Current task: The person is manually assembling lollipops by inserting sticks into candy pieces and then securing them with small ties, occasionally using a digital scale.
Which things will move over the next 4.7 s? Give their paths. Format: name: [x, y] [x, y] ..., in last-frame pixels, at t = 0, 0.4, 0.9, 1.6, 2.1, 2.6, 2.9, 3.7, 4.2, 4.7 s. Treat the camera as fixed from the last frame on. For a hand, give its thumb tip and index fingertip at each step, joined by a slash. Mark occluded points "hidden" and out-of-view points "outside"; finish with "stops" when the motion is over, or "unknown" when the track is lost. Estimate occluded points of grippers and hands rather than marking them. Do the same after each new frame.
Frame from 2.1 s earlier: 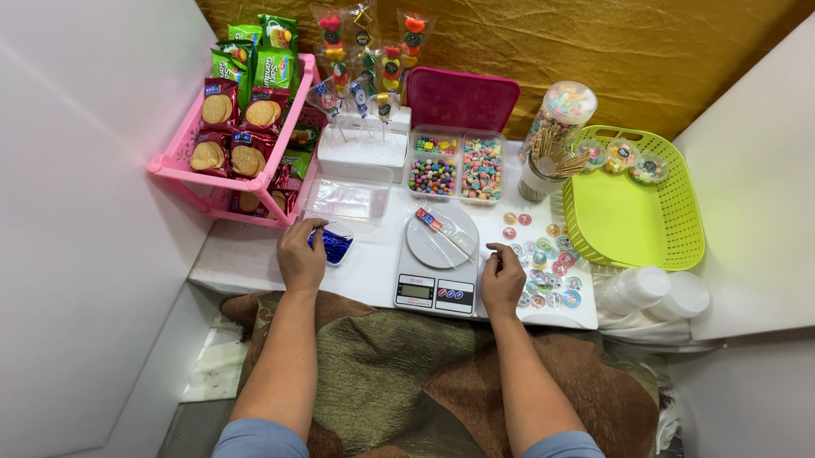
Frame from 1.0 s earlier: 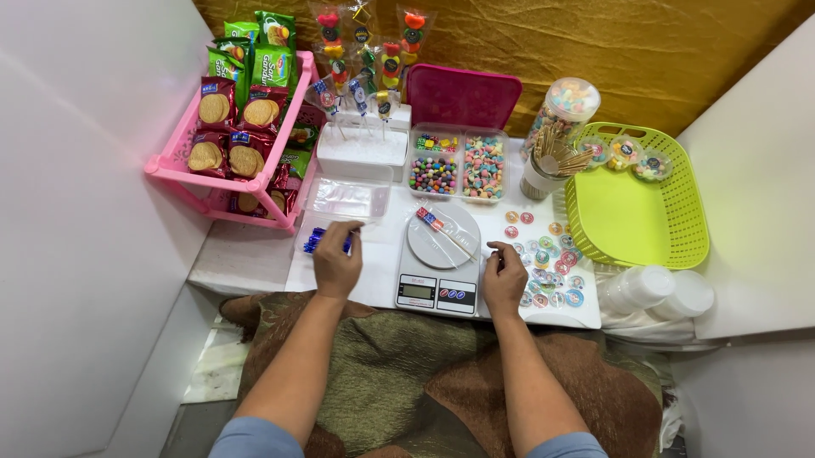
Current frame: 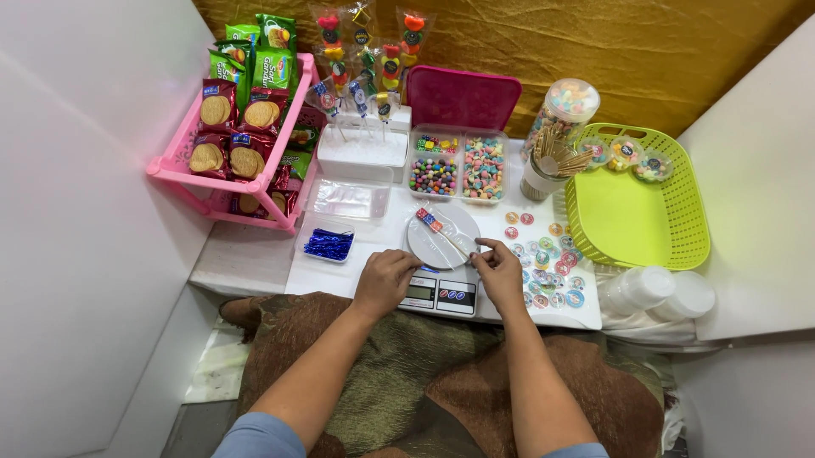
candy skewer in clear plastic bag: [443, 233] [442, 233] [442, 234] [439, 234] [438, 238] [440, 241] [441, 240] [438, 229] [430, 232] [419, 231]
left hand: [413, 267]/[419, 265] [408, 265]/[415, 261] [406, 265]/[413, 258] [432, 281]/[439, 248] [437, 292]/[441, 262] [440, 294]/[444, 266] [439, 286]/[444, 260] [425, 226]/[416, 222] [429, 231]/[418, 219] [420, 231]/[405, 216]
right hand: [473, 257]/[476, 243] [470, 258]/[473, 243] [466, 266]/[471, 244] [465, 269]/[470, 245] [465, 271]/[465, 249] [457, 267]/[461, 260] [461, 264]/[464, 256] [455, 258]/[459, 250] [449, 261]/[453, 248] [445, 270]/[450, 245]

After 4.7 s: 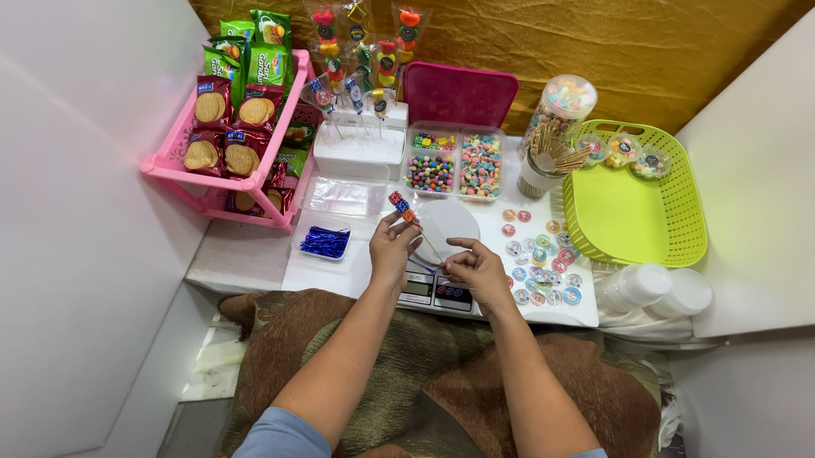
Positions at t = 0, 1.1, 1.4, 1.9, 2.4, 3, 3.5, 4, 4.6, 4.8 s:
candy skewer in clear plastic bag: [418, 228] [433, 242] stops
left hand: [419, 228]/[404, 213] [437, 243]/[427, 227] stops
right hand: [444, 268]/[449, 243] [447, 252]/[451, 242] [453, 253]/[454, 241] [452, 251]/[454, 242] [451, 252]/[447, 245] [451, 252]/[451, 244] [449, 254]/[447, 245] [441, 258]/[440, 246] stops

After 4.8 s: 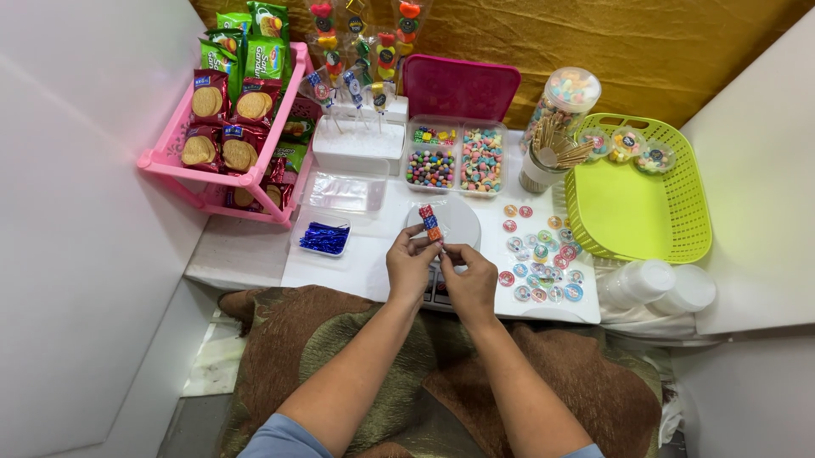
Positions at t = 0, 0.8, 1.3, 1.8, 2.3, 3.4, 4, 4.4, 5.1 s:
candy skewer in clear plastic bag: [437, 244] [448, 237] [451, 235] [448, 236] [446, 238] [449, 247] [451, 254] [451, 249] [458, 250]
left hand: [442, 244]/[427, 225] [433, 238]/[436, 233] [448, 246]/[442, 240] [448, 243]/[442, 235] [449, 242]/[445, 239] [441, 254]/[443, 246] [442, 257]/[446, 250] [439, 255]/[444, 248] [439, 258]/[450, 254]
right hand: [443, 257]/[441, 250] [455, 251]/[454, 240] [458, 247]/[459, 236] [453, 247]/[455, 237] [450, 247]/[449, 239] [451, 256]/[451, 250] [450, 260]/[455, 255] [451, 258]/[454, 250] [455, 256]/[461, 251]

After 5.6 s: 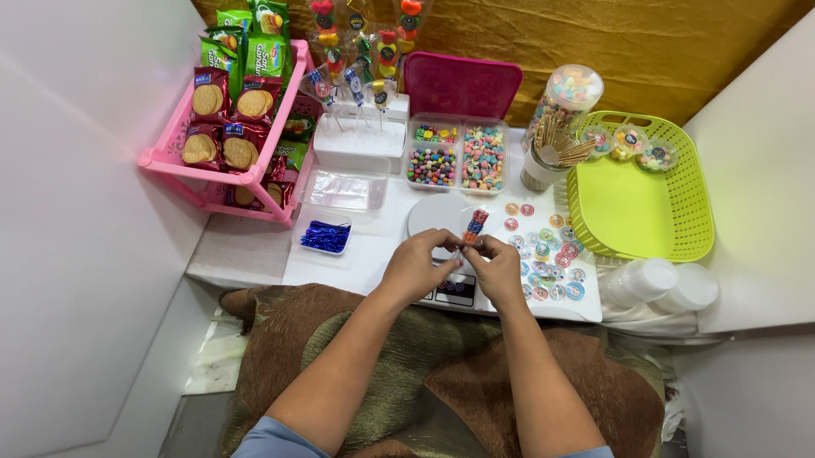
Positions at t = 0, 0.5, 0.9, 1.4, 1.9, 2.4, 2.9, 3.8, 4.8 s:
candy skewer in clear plastic bag: [465, 246] [462, 253] [457, 255] [451, 260] [453, 261] [431, 239] [419, 240] [432, 245] hidden
blue twist tie: hidden hidden hidden hidden hidden hidden [424, 263] [433, 249] hidden
left hand: [453, 264]/[458, 249] [430, 263]/[452, 252] [442, 260]/[446, 257] [443, 263]/[446, 258] [449, 267]/[449, 263] [429, 248]/[429, 244] [416, 246]/[415, 242] [428, 250]/[427, 244] [439, 273]/[441, 268]
right hand: [464, 253]/[465, 248] [457, 258]/[462, 256] [459, 262]/[461, 259] [452, 260]/[457, 261] [449, 263]/[459, 257] [440, 256]/[435, 246] [434, 266]/[436, 266] [450, 259]/[449, 256] [449, 256]/[446, 256]

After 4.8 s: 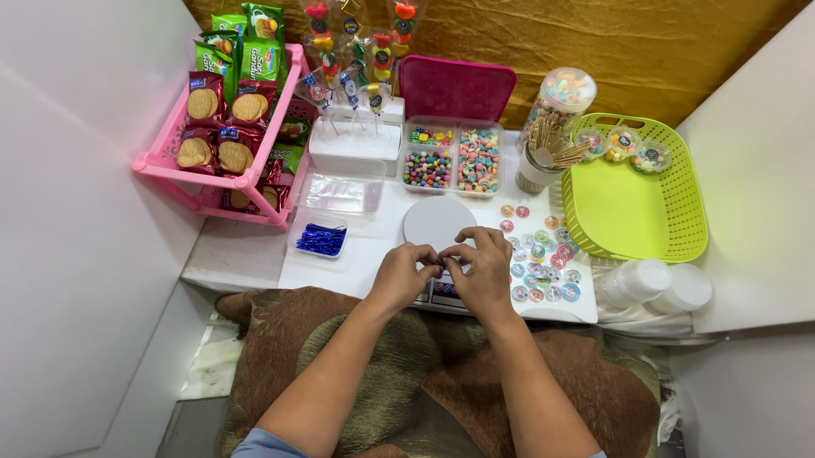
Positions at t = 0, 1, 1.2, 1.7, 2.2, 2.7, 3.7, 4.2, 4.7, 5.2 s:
candy skewer in clear plastic bag: hidden [453, 272] [446, 259] [451, 267] [449, 268] [440, 254] [440, 249] [439, 250] stops
left hand: [436, 274]/[438, 270] [445, 279]/[449, 274] [440, 266]/[440, 263] [446, 273]/[444, 270] [446, 271]/[442, 271] [437, 255]/[434, 254] [435, 256]/[435, 251] [431, 240]/[433, 241] [420, 252]/[427, 246] [424, 244]/[421, 238]
right hand: [446, 257]/[443, 257] [468, 240]/[469, 234] [486, 226]/[483, 215] [456, 263]/[448, 230] [448, 268]/[444, 261] [448, 259]/[450, 257] [441, 256]/[447, 250] stops

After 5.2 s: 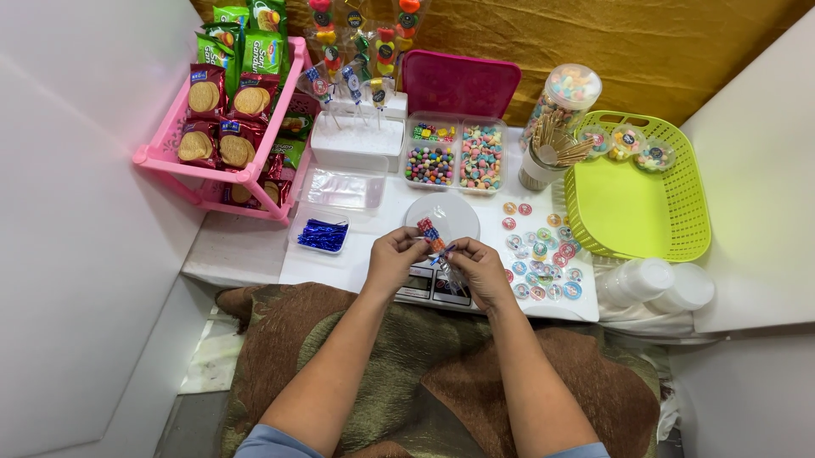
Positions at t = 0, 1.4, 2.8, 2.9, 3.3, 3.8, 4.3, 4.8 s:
left hand: [427, 242]/[424, 236] [428, 236]/[414, 235] [433, 249]/[417, 219] [435, 252]/[421, 220] [436, 258]/[427, 228] [435, 264]/[427, 227] [438, 257]/[430, 222] [438, 252]/[425, 217]

